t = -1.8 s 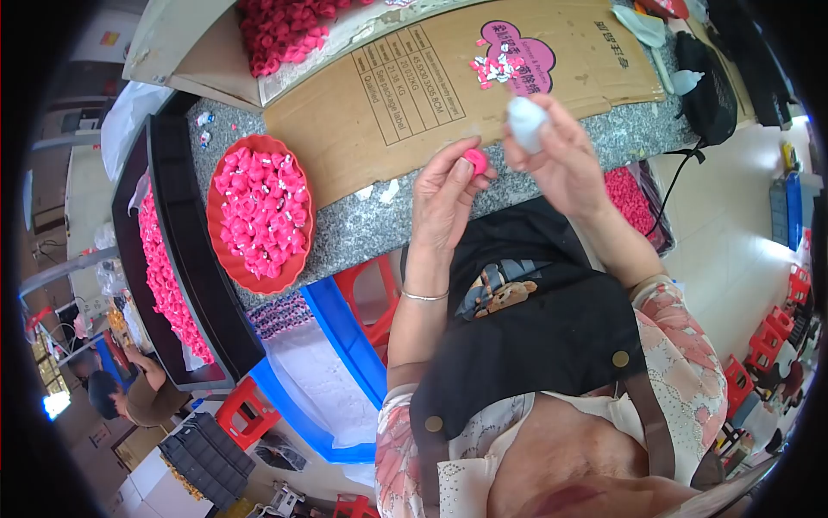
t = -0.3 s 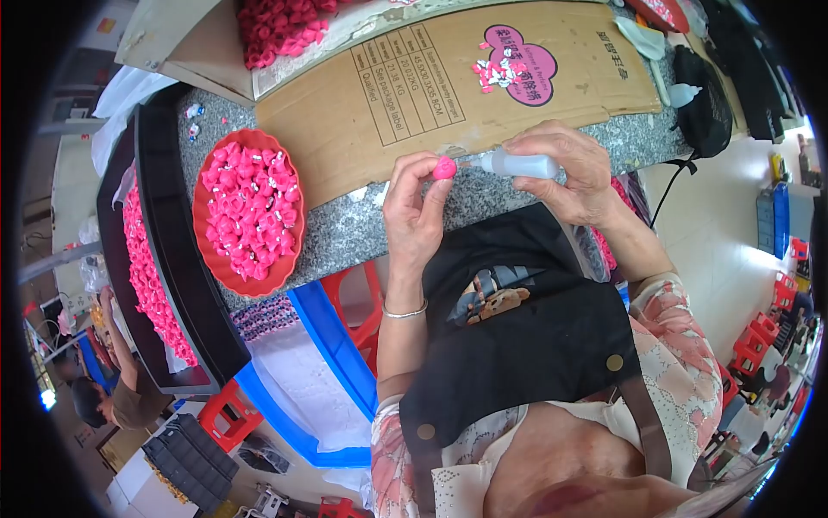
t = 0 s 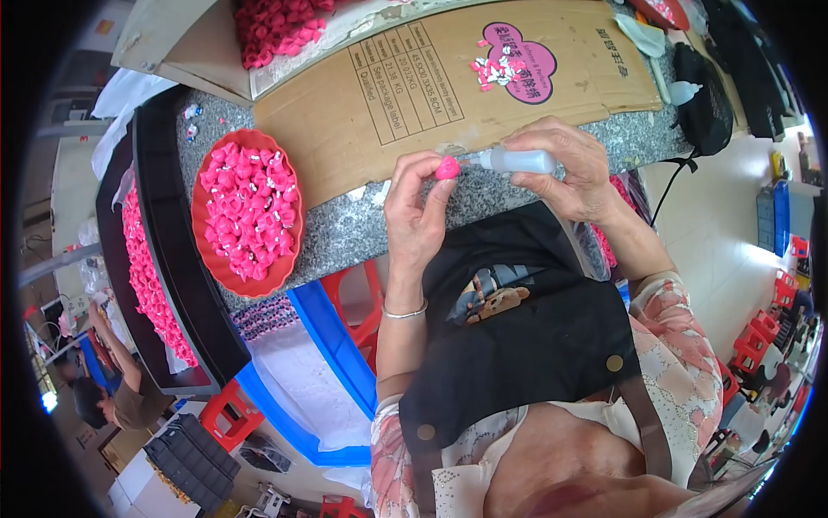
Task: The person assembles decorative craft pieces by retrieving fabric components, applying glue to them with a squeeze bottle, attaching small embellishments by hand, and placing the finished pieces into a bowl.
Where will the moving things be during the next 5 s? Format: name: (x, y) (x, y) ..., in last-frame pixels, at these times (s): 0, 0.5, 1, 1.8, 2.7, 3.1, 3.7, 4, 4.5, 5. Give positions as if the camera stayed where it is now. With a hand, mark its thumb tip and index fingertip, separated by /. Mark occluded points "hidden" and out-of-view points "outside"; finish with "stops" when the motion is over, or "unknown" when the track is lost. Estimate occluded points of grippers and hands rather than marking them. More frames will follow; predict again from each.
translucent glue squeeze bottle: (520, 161) (518, 161) (515, 160) (514, 157) (616, 77) (589, 92) stops
pink fabric bud: (448, 168) (448, 167) (447, 166) (448, 168) (438, 149) (424, 152) (417, 170) (424, 171) (454, 172) (459, 174)
tiny pink and white embellishment: hidden hidden hidden hidden hidden hidden hidden (485, 112) (480, 134) (474, 159)
left hand: (452, 178)/(448, 167) (452, 179)/(446, 164) (453, 177)/(448, 160) (451, 177)/(448, 163) (442, 162)/(436, 147) (429, 165)/(422, 149) (423, 182)/(414, 165) (430, 182)/(423, 168) (457, 180)/(456, 163) (462, 180)/(462, 168)
right hand: (513, 177)/(513, 149) (511, 177)/(511, 147) (509, 175)/(508, 146) (510, 171)/(508, 146) (614, 80)/(625, 70) (549, 82)/(558, 77) (485, 92)/(481, 86) (493, 114)/(487, 108) (478, 166)/(459, 156) (479, 179)/(465, 161)

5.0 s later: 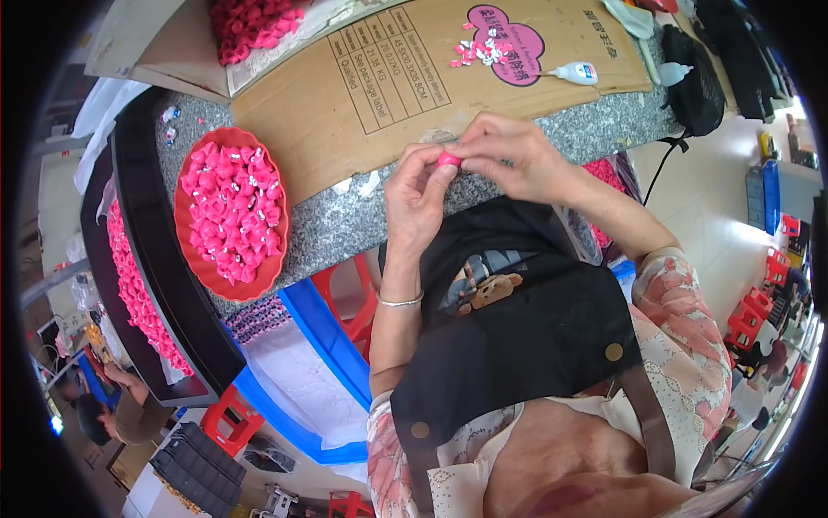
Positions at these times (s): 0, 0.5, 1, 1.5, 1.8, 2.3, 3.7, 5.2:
translucent glue squeeze bottle: (577, 73) (577, 73) (577, 73) (577, 73) (577, 73) hidden (461, 103) (521, 141)
pink fabric bud: (449, 161) (446, 179) (448, 167) (456, 162) (458, 162) (362, 161) hidden hidden
pink fabric bud: hidden hidden hidden hidden hidden hidden (430, 128) (434, 149)
tiny pink and white embellishment: (464, 145) (458, 176) (459, 162) (466, 158) (469, 157) (375, 153) hidden hidden
left hand: (452, 167)/(452, 154) (448, 188)/(448, 172) (451, 172)/(448, 157) (457, 169)/(455, 153) (459, 169)/(456, 153) (361, 164)/(355, 152) (439, 141)/(424, 105) (436, 160)/(434, 144)
right hand: (471, 165)/(455, 147) (464, 182)/(460, 178) (464, 168)/(461, 162) (472, 165)/(468, 159) (473, 165)/(469, 159) (580, 96)/(568, 72) (481, 94)/(441, 79) (516, 161)/(514, 127)

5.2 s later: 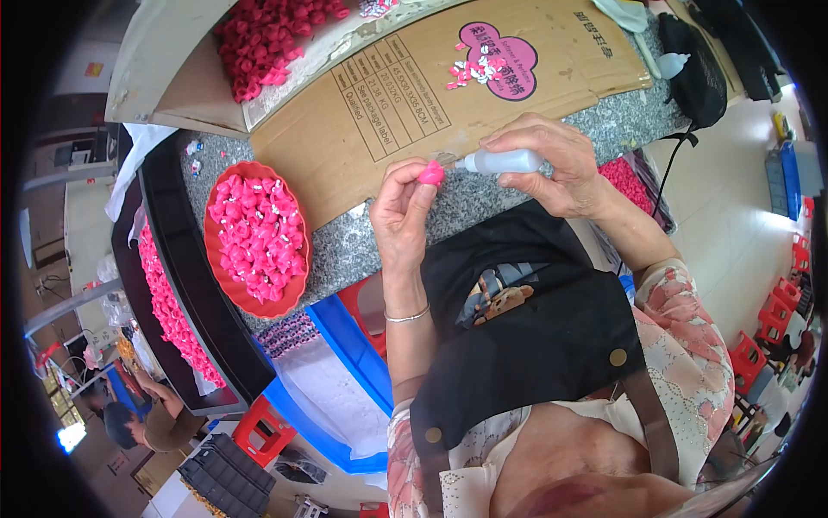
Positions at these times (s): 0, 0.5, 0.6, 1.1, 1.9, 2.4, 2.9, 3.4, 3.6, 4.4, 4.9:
translucent glue squeeze bottle: (505, 161) (504, 159) (503, 158) (500, 154) (497, 151) (513, 139) (606, 60) stops
pink fabric bud: (431, 174) (433, 172) (433, 171) (433, 168) (435, 169) (435, 167) (430, 161) (413, 171) (412, 174) (448, 177) (453, 180)
tiny pink and white embellishment: hidden hidden hidden hidden hidden hidden hidden hidden (454, 84) (461, 168) (464, 170)
left hand: (433, 184)/(431, 169) (438, 183)/(431, 169) (439, 183)/(429, 168) (434, 178)/(428, 161) (437, 181)/(430, 164) (434, 179)/(429, 164) (429, 172)/(422, 157) (416, 181)/(406, 167) (412, 185)/(404, 171) (447, 188)/(445, 173) (453, 188)/(451, 174)
right hand: (501, 181)/(493, 149) (500, 178)/(493, 147) (499, 177)/(491, 147) (498, 170)/(492, 141) (494, 168)/(489, 142) (510, 155)/(506, 124) (595, 63)/(601, 49) (455, 90)/(446, 85) (457, 79)/(444, 76) (472, 171)/(460, 158) (480, 177)/(460, 165)

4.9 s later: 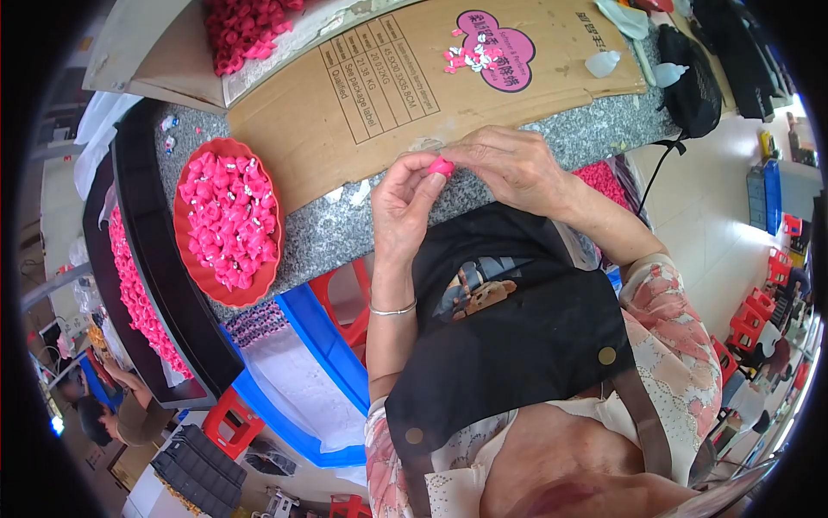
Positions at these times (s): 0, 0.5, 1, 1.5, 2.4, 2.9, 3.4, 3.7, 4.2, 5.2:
translucent glue squeeze bottle: (602, 63) (602, 63) (602, 63) (602, 63) (602, 63) (602, 63) (624, 72) (556, 98) (456, 115) (497, 154)
pink fabric bud: (441, 167) (449, 167) (442, 175) (443, 168) (449, 166) (260, 189) hidden hidden hidden hidden
pink fabric bud: hidden hidden hidden hidden hidden hidden hidden (347, 49) (406, 157) (416, 162)
tiny pink and white embellishment: (455, 157) (458, 160) (454, 173) (456, 163) (461, 161) (268, 177) hidden hidden hidden hidden
left hand: (441, 176)/(439, 160) (451, 173)/(451, 158) (437, 182)/(434, 163) (443, 172)/(437, 157) (449, 170)/(444, 158) (269, 192)/(254, 188) (269, 54)/(259, 48) (357, 60)/(347, 51) (422, 170)/(407, 148) (421, 173)/(416, 157)
right hand: (471, 165)/(452, 151) (465, 164)/(456, 151) (460, 177)/(452, 177) (462, 169)/(453, 168) (468, 165)/(461, 169) (617, 97)/(642, 88) (613, 76)/(614, 61) (559, 110)/(533, 75) (466, 121)/(441, 99) (496, 173)/(491, 140)

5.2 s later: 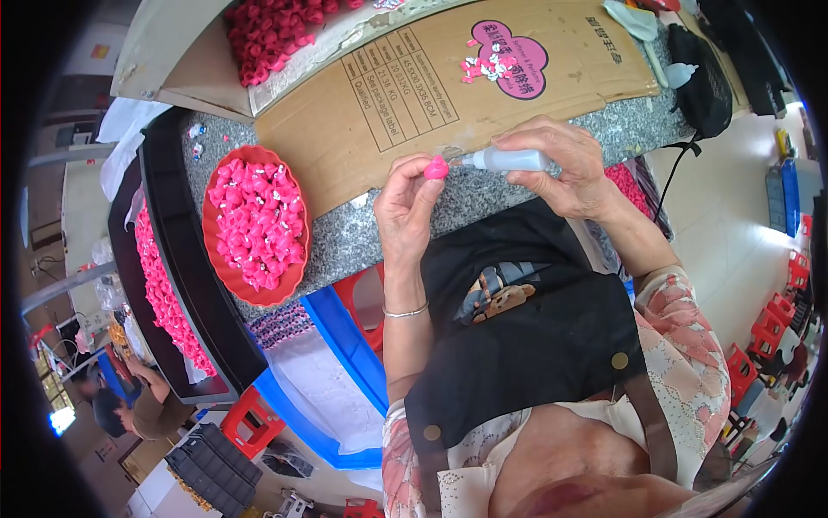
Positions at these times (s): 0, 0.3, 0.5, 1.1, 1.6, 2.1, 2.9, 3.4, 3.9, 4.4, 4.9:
translucent glue squeeze bottle: (510, 159) (509, 158) (509, 158) (505, 158) (504, 159) (504, 153) (616, 65) stops
pink fabric bud: (436, 168) (438, 169) (436, 169) (439, 168) (441, 169) (442, 168) (426, 160) (415, 173) (429, 167) (454, 170) (455, 174)
left hand: (441, 179)/(436, 164) (442, 180)/(438, 167) (443, 180)/(436, 166) (442, 179)/(436, 163) (443, 179)/(439, 163) (445, 181)/(440, 163) (431, 173)/(422, 158) (419, 185)/(410, 171) (433, 182)/(425, 165) (455, 183)/(453, 166) (460, 183)/(458, 168)
right hand: (509, 177)/(504, 146) (508, 176)/(502, 146) (507, 176)/(502, 146) (503, 174)/(499, 145) (502, 175)/(498, 147) (503, 170)/(498, 143) (612, 73)/(623, 62) (484, 87)/(462, 81) (496, 120)/(490, 114) (478, 161)/(466, 153) (483, 176)/(466, 165)

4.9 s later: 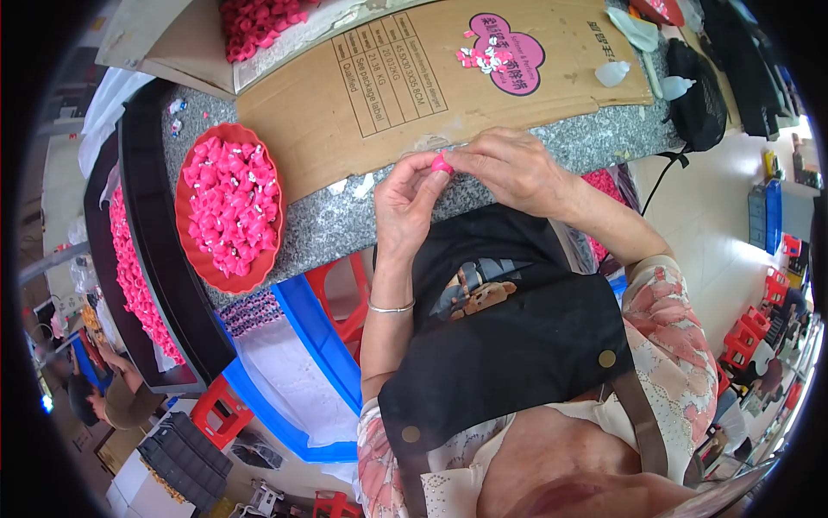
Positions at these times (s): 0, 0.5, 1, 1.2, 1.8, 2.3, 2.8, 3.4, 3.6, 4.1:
translucent glue squeeze bottle: (612, 74) (612, 74) (612, 74) (612, 74) (612, 74) (612, 74) (612, 74) (617, 69) (637, 82) (491, 95)
pink fabric bud: (441, 164) (453, 159) (453, 173) (449, 180) (449, 172) (457, 171) (442, 160) hidden hidden hidden
tiny pink and white embellishment: hidden (457, 150) (460, 166) (460, 177) (460, 168) (466, 166) (451, 156) hidden hidden hidden
left hand: (445, 174)/(445, 159) (453, 169)/(453, 154) (452, 179)/(453, 165) (450, 191)/(450, 173) (452, 177)/(448, 162) (457, 177)/(454, 162) (441, 168)/(437, 151) (269, 54)/(258, 46) (269, 46)/(259, 39) (457, 149)/(448, 125)
right hand: (470, 168)/(454, 155) (475, 156)/(458, 143) (468, 166)/(455, 152) (468, 179)/(457, 171) (465, 173)/(461, 173) (471, 171)/(467, 172) (516, 149)/(505, 144) (608, 74)/(622, 61) (631, 86)/(636, 72) (505, 99)/(467, 77)

